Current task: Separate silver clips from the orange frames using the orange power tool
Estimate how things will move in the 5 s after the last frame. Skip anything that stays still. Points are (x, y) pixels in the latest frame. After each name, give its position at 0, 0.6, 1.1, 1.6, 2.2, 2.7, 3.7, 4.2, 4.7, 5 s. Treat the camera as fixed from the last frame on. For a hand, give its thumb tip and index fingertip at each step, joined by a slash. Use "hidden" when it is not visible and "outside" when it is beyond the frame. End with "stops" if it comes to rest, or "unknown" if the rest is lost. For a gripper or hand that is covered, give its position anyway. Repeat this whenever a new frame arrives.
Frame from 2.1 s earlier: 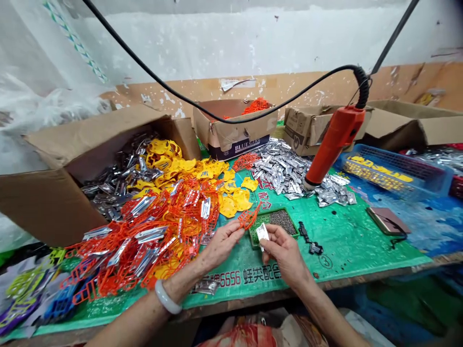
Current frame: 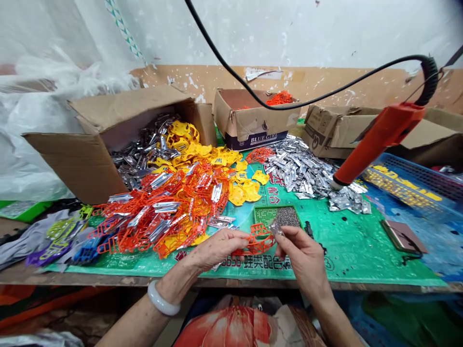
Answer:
orange plastic lattice frame: (258, 241) (259, 238) (267, 236) (270, 237) (270, 235) (271, 244) (273, 250) (268, 252) (274, 245) (272, 246)
silver clip: (276, 228) (265, 240) (263, 252) (268, 258) (269, 254) (266, 268) (261, 278) (258, 278) (271, 268) hidden
left hand: (251, 245)/(264, 248) (251, 248)/(257, 262) (259, 264)/(266, 255) (259, 263)/(269, 252) (257, 257)/(267, 250) (258, 276)/(264, 260) (258, 287)/(262, 266) (258, 282)/(260, 265) (256, 265)/(265, 266) (257, 267)/(266, 270)
right hand: (278, 236)/(276, 232) (275, 249)/(266, 242) (276, 257)/(270, 244) (278, 257)/(276, 251) (280, 260)/(274, 258) (282, 267)/(281, 265) (287, 275)/(281, 271) (282, 272)/(273, 269) (289, 272)/(282, 262) (287, 274)/(279, 264)

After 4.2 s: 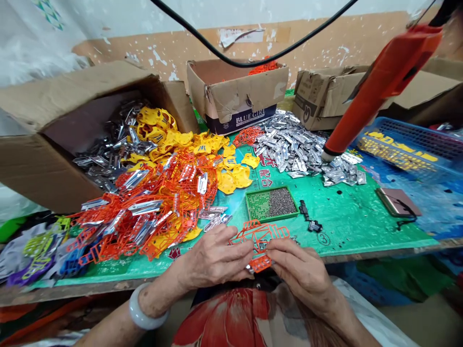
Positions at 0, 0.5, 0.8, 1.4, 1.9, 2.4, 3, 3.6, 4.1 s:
orange plastic lattice frame: (260, 241) (265, 233) (263, 235) (268, 235) (266, 237) (264, 243) (261, 244) (259, 243) (257, 243)
silver clip: (250, 270) (264, 258) hidden hidden hidden hidden hidden (264, 263) (262, 266)
left hand: (251, 273)/(253, 256) (247, 258)/(256, 259) (248, 259)/(257, 262) (249, 256)/(262, 249) (251, 257)/(260, 256) (251, 263)/(257, 266) (255, 267)/(261, 268) (254, 273)/(257, 271) (249, 265)/(256, 267)
right hand: (275, 261)/(265, 259) (283, 258)/(274, 250) (281, 260)/(272, 253) (282, 260)/(274, 253) (278, 261)/(271, 255) (274, 267)/(266, 262) (273, 269)/(264, 270) (276, 272)/(269, 264) (268, 267)/(261, 264)

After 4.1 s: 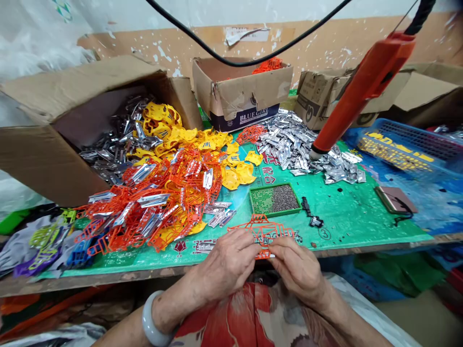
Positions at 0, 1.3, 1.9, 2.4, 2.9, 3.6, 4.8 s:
orange plastic lattice frame: (262, 234) (266, 238) (266, 245) (264, 255) (246, 245) (244, 244) hidden
silver clip: (268, 255) hidden (270, 271) (255, 250) (243, 233) (243, 234) hidden
orange electric screwdriver: (362, 94) (362, 94) (362, 94) (362, 94) (362, 94) (293, 131) (281, 148)
left hand: (255, 255)/(261, 256) (259, 260)/(272, 257) (262, 271)/(266, 275) (273, 266)/(270, 277) (249, 235)/(252, 239) (251, 234)/(252, 242) unknown
right hand: (274, 256)/(267, 254) (278, 258)/(278, 264) (279, 267)/(274, 270) (272, 257)/(276, 265) unknown

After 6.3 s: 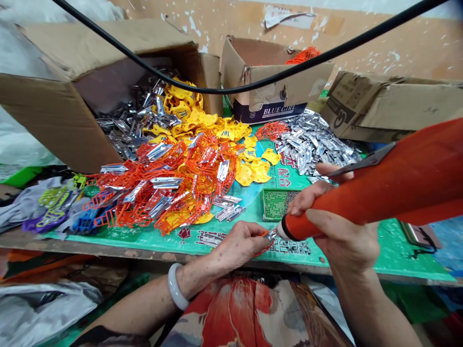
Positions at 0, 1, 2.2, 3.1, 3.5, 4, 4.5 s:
orange plastic lattice frame: (263, 243) (261, 246) (269, 230) (267, 236) (266, 237) (267, 239) (271, 242)
orange electric screwdriver: (383, 188) (393, 195) (336, 160) (375, 207) (368, 208) (368, 213) (370, 225)
left hand: (271, 243)/(269, 252) (272, 243)/(268, 253) (270, 242)/(275, 244) (275, 251)/(271, 231) (276, 248)/(272, 235) (276, 249)/(273, 238) (277, 247)/(278, 240)
right hand: (308, 210)/(323, 171) (338, 200)/(362, 159) (292, 173)/(304, 167) (347, 221)/(360, 164) (332, 226)/(344, 169) (320, 229)/(335, 174) (317, 240)/(333, 186)

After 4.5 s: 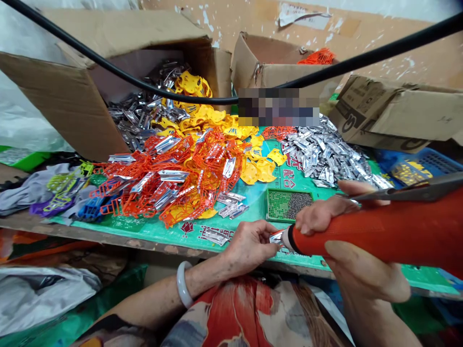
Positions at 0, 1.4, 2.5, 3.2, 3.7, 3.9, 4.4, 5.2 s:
orange plastic lattice frame: (273, 241) (291, 244) (290, 231) (286, 224) (198, 219) (198, 232) (222, 240) (277, 235)
silver clip: (277, 238) (287, 239) (287, 250) (272, 233) (251, 238) (241, 240) (216, 245) (266, 243)
silver clip: (216, 235) (216, 235) (216, 235) (216, 235) (216, 235) (209, 239) (251, 218) (273, 212)
left hand: (280, 247)/(281, 239) (286, 250)/(285, 238) (277, 249)/(285, 252) (253, 233)/(246, 211) (192, 200)/(188, 188) (190, 205)/(191, 198) (219, 211)/(220, 205) (262, 206)/(259, 212)
right hand: (330, 240)/(348, 187) (383, 171)/(409, 153) (300, 230)/(295, 218) (296, 235)/(306, 235) (225, 242)/(223, 238) (216, 241)/(211, 237) (252, 215)/(254, 210) (284, 222)/(282, 217)

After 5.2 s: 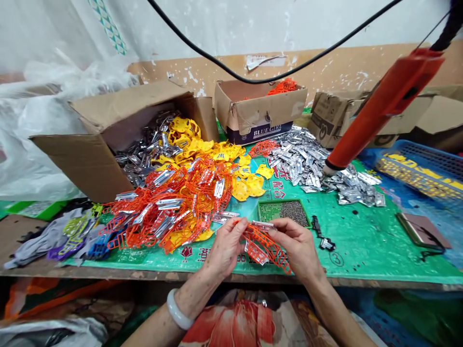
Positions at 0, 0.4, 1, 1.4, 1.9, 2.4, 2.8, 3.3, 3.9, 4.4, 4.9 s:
orange plastic lattice frame: (265, 246) (267, 245) (262, 248) (264, 258) (263, 267) (261, 265) (260, 267) (259, 270) stops
silver clip: (255, 254) (259, 252) (258, 257) (267, 280) (276, 285) (272, 285) (271, 287) (271, 289) (271, 288) (266, 294) (263, 291)
silver clip: (262, 225) (269, 229) (263, 233) (255, 238) (256, 242) (257, 246) (256, 247) (255, 249) (252, 251) (259, 249) (260, 247)
left hand: (247, 220)/(248, 226) (250, 221)/(249, 227) (252, 223)/(254, 230) (246, 221)/(254, 224) (260, 249)/(260, 257) (257, 244)/(258, 251) (257, 245)/(257, 253) (254, 246)/(255, 253) (255, 245)/(256, 253) (255, 260)/(255, 256) (254, 252)/(252, 256)
right hand: (269, 231)/(268, 228) (279, 236)/(274, 232) (272, 246)/(270, 244) (272, 248)/(276, 246) (266, 249)/(267, 249) (265, 252)/(267, 231) (263, 253)/(265, 237) (263, 253)/(265, 241) (262, 253)/(263, 245) (262, 253)/(261, 253) (265, 253)/(264, 252)

